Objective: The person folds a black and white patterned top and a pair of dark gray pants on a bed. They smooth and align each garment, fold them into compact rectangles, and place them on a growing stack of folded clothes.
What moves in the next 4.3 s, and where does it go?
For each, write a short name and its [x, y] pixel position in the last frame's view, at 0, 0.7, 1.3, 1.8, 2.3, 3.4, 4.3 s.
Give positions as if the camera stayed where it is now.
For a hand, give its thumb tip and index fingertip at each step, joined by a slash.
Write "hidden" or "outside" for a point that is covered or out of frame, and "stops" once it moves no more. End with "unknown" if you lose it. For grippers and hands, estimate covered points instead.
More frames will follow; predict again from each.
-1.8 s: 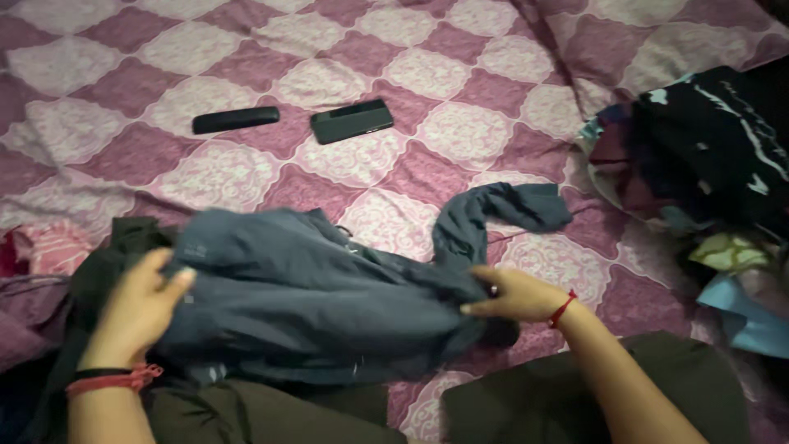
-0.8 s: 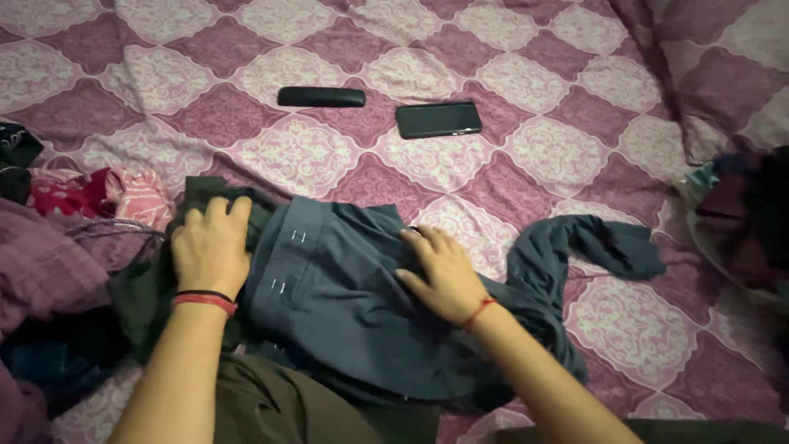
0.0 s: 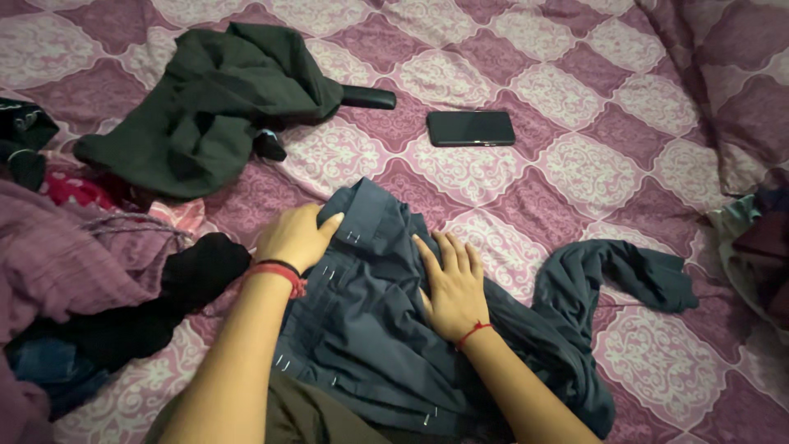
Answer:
dark gray pants: [425, 339] [412, 326] [370, 283] [383, 284] [416, 293] [451, 307] [477, 317]
left hand: [339, 219]/[317, 221] [337, 264]/[308, 227] [277, 222]/[257, 211] [282, 226]/[255, 218] [365, 255]/[348, 230] [429, 358]/[435, 354] [446, 408]/[443, 408]
right hand: [415, 287]/[416, 236] [384, 203]/[377, 173] [340, 126]/[319, 85] [415, 233]/[403, 195] [604, 341]/[601, 309] [647, 333]/[640, 316] [718, 334]/[698, 338]

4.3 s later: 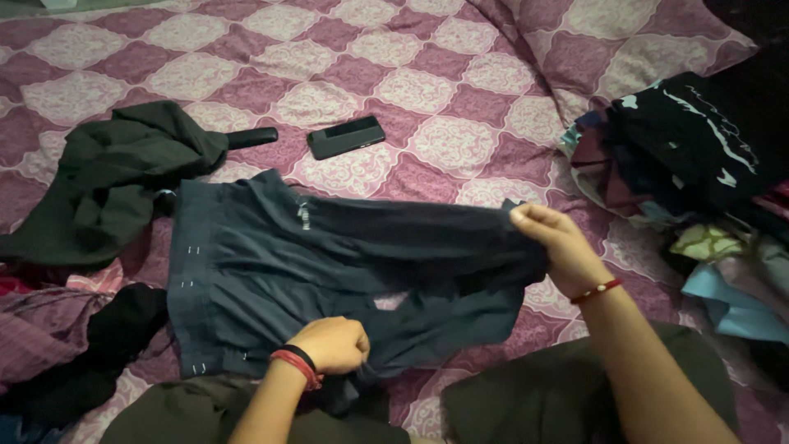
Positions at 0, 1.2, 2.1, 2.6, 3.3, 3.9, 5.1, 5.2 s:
dark gray pants: [345, 271] [303, 276] [277, 273] [274, 286] [306, 281] [337, 279] [310, 259] [327, 252]
left hand: [355, 357]/[357, 360] [156, 261]/[144, 223] [366, 295]/[358, 243] [368, 293]/[356, 248] [370, 292]/[358, 244] [345, 249]/[343, 233] [281, 209]/[275, 191] [320, 215]/[317, 196]
right hand: [517, 217]/[510, 226] [468, 207]/[468, 206] [444, 271]/[444, 242] [511, 291]/[514, 290] [590, 244]/[597, 228] [586, 199]/[585, 196] [536, 176]/[538, 173] [526, 200]/[536, 194]

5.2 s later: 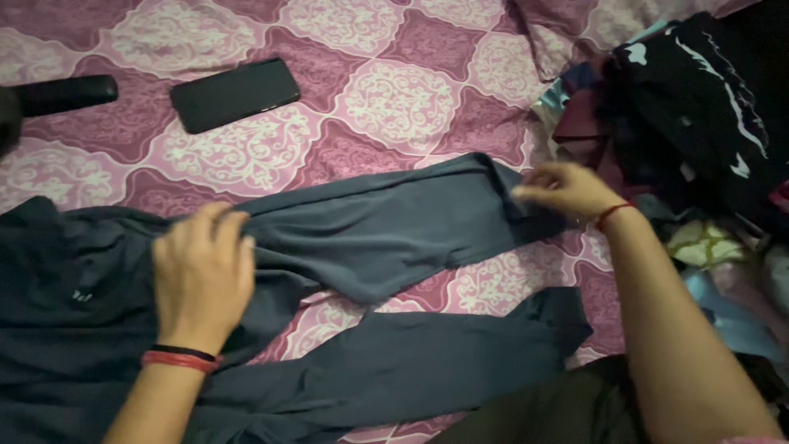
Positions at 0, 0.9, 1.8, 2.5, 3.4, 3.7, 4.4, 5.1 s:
dark gray pants: [265, 296] [268, 282] [243, 305] [231, 305] [178, 337] [153, 329] [181, 320] [217, 314]
left hand: [248, 245]/[240, 216] [242, 228]/[229, 195] [213, 252]/[191, 214] outside outside outside outside [27, 237]/[5, 236]
right hand: [523, 196]/[533, 186] [543, 153]/[563, 120] [492, 189]/[514, 145] [234, 422]/[219, 381] outside [185, 404]/[152, 377] [216, 385]/[183, 367] [362, 151]/[363, 137]

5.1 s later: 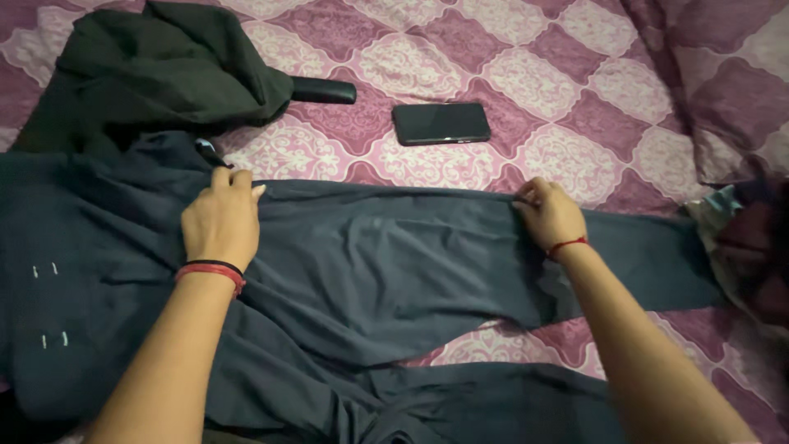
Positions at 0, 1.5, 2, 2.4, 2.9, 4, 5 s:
dark gray pants: [364, 302] [331, 290] [341, 293] [366, 316] [385, 318] [368, 300] [378, 312]
left hand: [261, 188]/[246, 181] [460, 306]/[468, 250] [445, 309]/[451, 265] [420, 439]/[410, 406] [424, 400]/[435, 388] [446, 392]/[455, 376] [360, 324]/[366, 298]
right hand: [523, 200]/[528, 188] [654, 217]/[664, 185] [634, 339]/[626, 298] outside outside/[529, 422] [593, 412]/[598, 390] outside

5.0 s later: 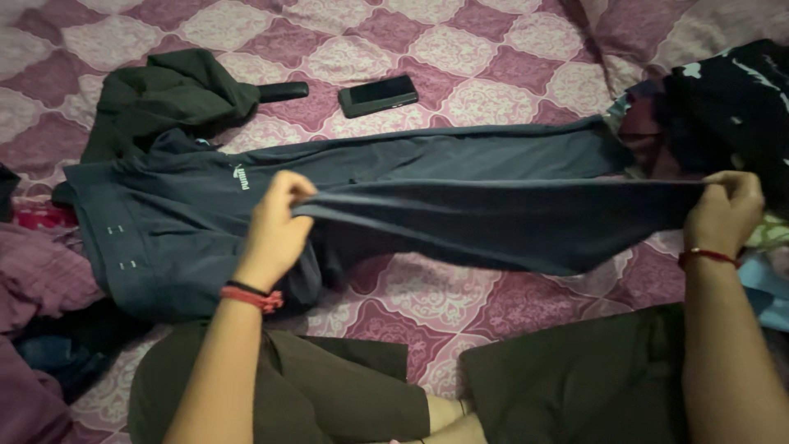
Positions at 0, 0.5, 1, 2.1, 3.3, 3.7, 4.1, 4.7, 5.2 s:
dark gray pants: [333, 216] [346, 220] [345, 216] [344, 221] [365, 209] [363, 181] [359, 185] [355, 192] [343, 184]
left hand: [310, 210]/[309, 191] [370, 317]/[374, 292] [365, 284]/[374, 268] [436, 281]/[430, 275] [363, 170]/[352, 168] [378, 134]/[364, 133] [381, 116]/[364, 119] [383, 118]/[364, 116] [325, 152]/[317, 143]
right hand: [712, 195]/[703, 183] [517, 249]/[503, 228] [448, 290]/[433, 272] [568, 241]/[563, 223] [735, 106]/[741, 92] [642, 114]/[643, 103] [619, 98]/[615, 90] [584, 127]/[593, 103] [463, 148]/[467, 123]

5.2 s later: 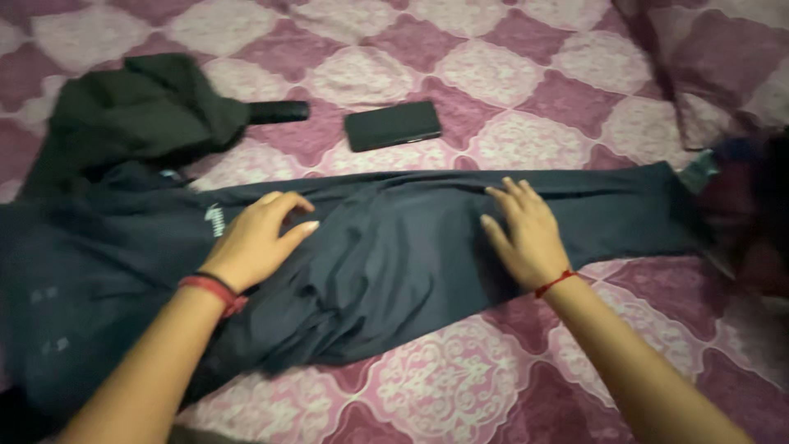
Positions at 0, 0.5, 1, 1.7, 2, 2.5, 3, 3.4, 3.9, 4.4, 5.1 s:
dark gray pants: [333, 265] [309, 270] [306, 266] [309, 264] [310, 256] [308, 258] [297, 266] [306, 267] stops
left hand: [311, 227]/[304, 212] [147, 350]/[144, 332] [120, 357]/[130, 325] [122, 302]/[84, 238] [44, 232]/[13, 242] [29, 237]/outside [29, 257]/outside [291, 204]/[284, 204] [309, 219]/[302, 218] [309, 234]/[293, 223] [297, 219]/[289, 209]
right hand: [487, 223]/[494, 190] [368, 251]/[369, 216] [362, 249]/[363, 218] [362, 249]/[363, 220] [365, 249]/[366, 220] stops

